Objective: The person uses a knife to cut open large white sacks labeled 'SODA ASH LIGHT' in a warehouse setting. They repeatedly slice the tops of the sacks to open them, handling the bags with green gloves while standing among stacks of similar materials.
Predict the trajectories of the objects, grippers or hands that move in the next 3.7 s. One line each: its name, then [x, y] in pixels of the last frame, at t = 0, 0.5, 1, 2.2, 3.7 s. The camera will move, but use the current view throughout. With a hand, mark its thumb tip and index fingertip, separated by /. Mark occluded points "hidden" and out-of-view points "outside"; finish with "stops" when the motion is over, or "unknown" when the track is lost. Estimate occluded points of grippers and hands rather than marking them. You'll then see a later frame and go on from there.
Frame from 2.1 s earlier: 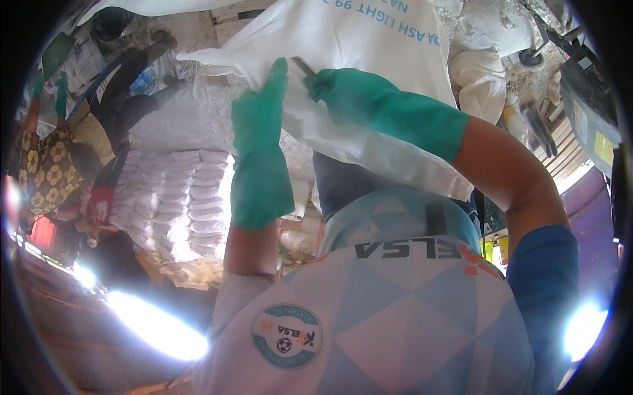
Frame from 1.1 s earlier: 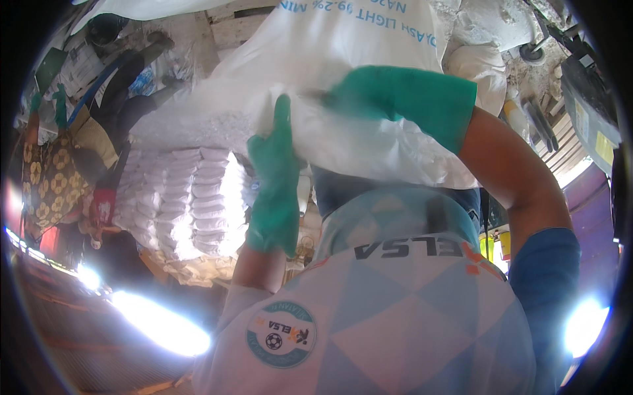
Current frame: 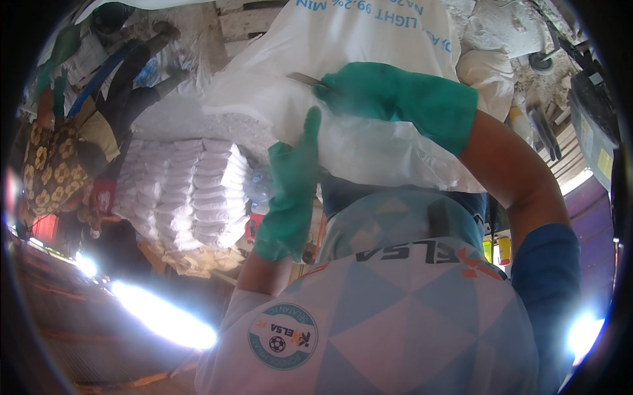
small metal knife: [309, 81] [316, 78] [327, 56] [309, 84] [307, 86]
white soda ash sack: [351, 77] [359, 76] [362, 68] [351, 81] [350, 71]
left hand: [311, 113]/[313, 123] [295, 125]/[291, 137] [282, 77]/[274, 105] [280, 129]/[283, 160] [255, 87]/[242, 100]
right hand: [317, 91]/[333, 99] [330, 93]/[342, 98] [332, 73]/[345, 97] [318, 95]/[335, 105] [315, 96]/[330, 100]

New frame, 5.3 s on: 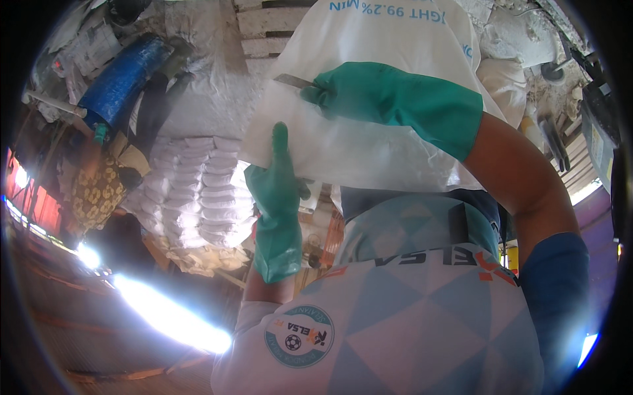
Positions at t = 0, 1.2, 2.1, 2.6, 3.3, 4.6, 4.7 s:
small metal knife: [297, 82] [317, 70] [299, 97] [331, 104] [347, 101] [308, 116] [301, 108]
white soda ash sack: [371, 84] [376, 93] [393, 103] [403, 124] [370, 130] [384, 120] [382, 123]
left hand: [278, 125]/[288, 138] [235, 116]/[230, 131] [301, 136]/[315, 169] [307, 154]/[320, 187] [278, 157]/[251, 160] [314, 142]/[324, 155] [297, 136]/[312, 153]
right hand: [309, 96]/[331, 107] [329, 86]/[356, 99] [310, 109]/[334, 111] [344, 121]/[373, 124] [362, 123]/[389, 131] [332, 120]/[346, 109] [322, 115]/[340, 108]

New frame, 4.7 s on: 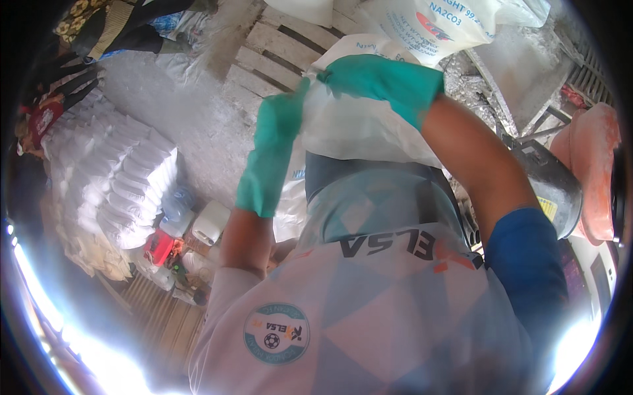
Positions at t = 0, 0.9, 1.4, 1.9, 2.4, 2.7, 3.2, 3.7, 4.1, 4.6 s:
small metal knife: [315, 72] hidden hidden [476, 51] [460, 100] [461, 95] [482, 55] [485, 77] [489, 70] [474, 57]
white soda ash sack: [368, 102] [364, 63] [376, 86] [390, 87] [380, 85] [387, 91] [397, 88] [398, 91] [392, 88] [392, 88]
left hand: [309, 83]/[301, 110] [333, 75]/[334, 83] [333, 97]/[337, 78] [332, 66]/[304, 72] [431, 149]/[423, 121] [432, 162]/[426, 153] [422, 140]/[413, 135] [270, 109]/[270, 96] [193, 128]/[202, 127] [180, 101]/[190, 107]
right hand: [330, 81]/[338, 88] [387, 116]/[383, 125] [435, 95]/[433, 99] [478, 60]/[476, 68] [461, 114]/[455, 119] [463, 107]/[465, 115] [486, 65]/[489, 68] [486, 91]/[484, 91] [492, 80]/[485, 87] [468, 67]/[471, 82]

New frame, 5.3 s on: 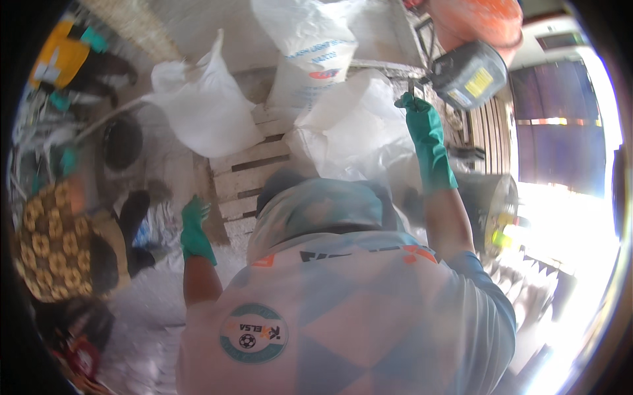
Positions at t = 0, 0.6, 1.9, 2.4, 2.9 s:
small metal knife: [411, 88] [443, 192] hidden hidden [364, 283]
white soda ash sack: [348, 126] [348, 126] [357, 122] [361, 141] [351, 126]
left hand: [195, 195]/[202, 197] [257, 145]/[250, 132] [298, 100]/[294, 96] [285, 114]/[283, 113] [261, 110]/[260, 108]
right hand: [406, 98]/[401, 104] [435, 196]/[425, 195] [447, 134]/[441, 130] [474, 146]/[468, 146] [355, 285]/[349, 284]

